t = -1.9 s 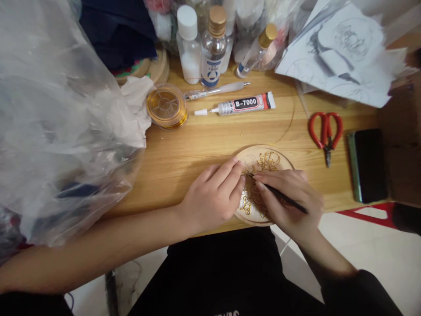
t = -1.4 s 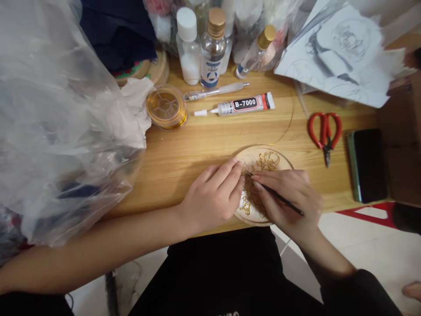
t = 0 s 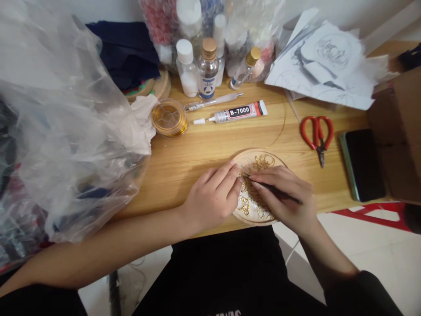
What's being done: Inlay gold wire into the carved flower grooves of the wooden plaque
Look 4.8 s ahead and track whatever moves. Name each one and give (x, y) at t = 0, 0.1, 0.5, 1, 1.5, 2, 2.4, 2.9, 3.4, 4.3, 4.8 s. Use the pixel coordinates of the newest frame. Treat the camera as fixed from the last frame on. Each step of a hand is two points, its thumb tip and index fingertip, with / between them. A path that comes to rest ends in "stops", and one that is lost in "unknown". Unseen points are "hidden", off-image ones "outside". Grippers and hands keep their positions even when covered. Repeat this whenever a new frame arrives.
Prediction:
black tweezers: (272, 190) (272, 190) (273, 191) (272, 190) (273, 187) (275, 190) (270, 198) (287, 197) (273, 193) (274, 192) (266, 200)
right hand: (257, 186)/(250, 179) (256, 186)/(249, 179) (256, 187)/(249, 180) (256, 186)/(249, 179) (256, 184)/(248, 179) (256, 185)/(250, 181) (255, 189)/(250, 185) (269, 186)/(264, 180) (256, 189)/(250, 182) (255, 187)/(247, 182) (252, 190)/(245, 186)

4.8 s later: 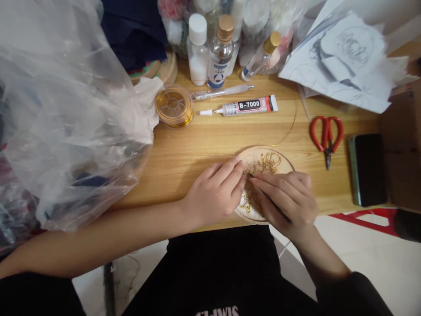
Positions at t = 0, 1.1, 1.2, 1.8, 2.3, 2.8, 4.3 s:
black tweezers: (272, 199) (280, 198) (282, 199) (283, 197) (277, 194) (280, 189) (280, 183)
right hand: (257, 189)/(251, 184) (267, 187)/(261, 181) (268, 187)/(263, 181) (262, 190)/(258, 186) (258, 187)/(252, 181) (261, 186)/(255, 181) (259, 181)/(255, 177)

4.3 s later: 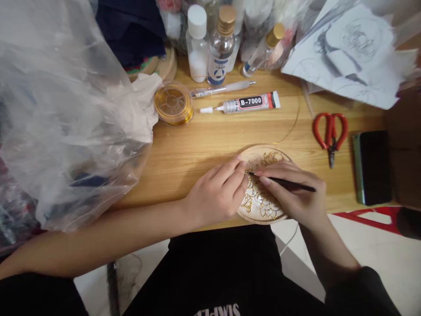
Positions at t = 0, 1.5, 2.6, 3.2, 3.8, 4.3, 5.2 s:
black tweezers: (283, 182) (284, 181) (300, 178) (342, 177) (337, 176) outside hidden
left hand: (245, 186)/(246, 178) (243, 187)/(246, 176) (244, 189)/(246, 177) (250, 192)/(252, 170) (251, 192)/(252, 170) (310, 209)/(299, 199) unknown
right hand: (261, 180)/(257, 176) (261, 181)/(257, 175) (276, 173)/(276, 168) (317, 165)/(324, 164) (313, 166)/(318, 163) (376, 248)/outside unknown

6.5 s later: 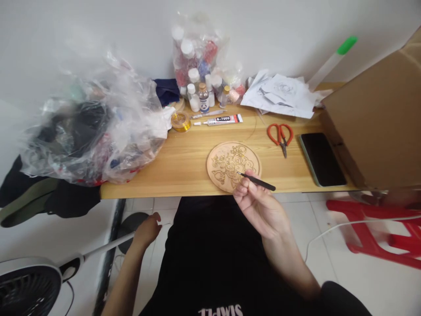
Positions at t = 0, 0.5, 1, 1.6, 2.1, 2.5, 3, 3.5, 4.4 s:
black tweezers: (259, 182) (268, 173) (268, 165) (249, 161) (238, 158) (238, 159) (247, 151) (249, 149) (254, 148)
left hand: (165, 225)/(162, 221) (168, 218)/(163, 223) (161, 218)/(164, 220) (182, 212)/(188, 211) (226, 174)/(221, 159) (224, 173)/(222, 158) (223, 173)/(221, 157) (232, 175)/(224, 156) (228, 171)/(219, 152)
right hand: (249, 185)/(249, 173) (260, 175)/(259, 168) (256, 165)/(258, 156) (246, 161)/(233, 154) (236, 155)/(225, 155) (233, 157)/(225, 155) (241, 153)/(231, 146) (243, 150)/(234, 146) (246, 149)/(238, 142)

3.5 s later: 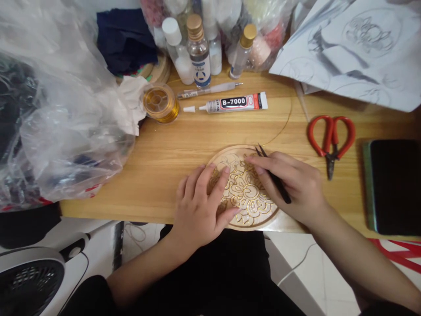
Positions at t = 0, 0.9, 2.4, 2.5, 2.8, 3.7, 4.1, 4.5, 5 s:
black tweezers: (273, 174) (285, 177) (280, 180) (273, 178) (269, 174) (244, 182) (265, 165) (258, 171) (250, 175)
round wooden flower plaque: (243, 187) (243, 189) (225, 179) stops
left hand: (236, 204)/(227, 171) (231, 205)/(219, 170) (220, 176)/(224, 151) (219, 178)/(225, 153) (216, 178)/(226, 160) (215, 168)/(225, 158) stops
right hand: (260, 171)/(245, 163) (268, 170)/(254, 161) (262, 179)/(248, 175) (259, 179)/(246, 175) (253, 177)/(246, 170) (225, 200)/(231, 178) (244, 176)/(242, 164) (240, 180)/(239, 171) (231, 185)/(233, 173)

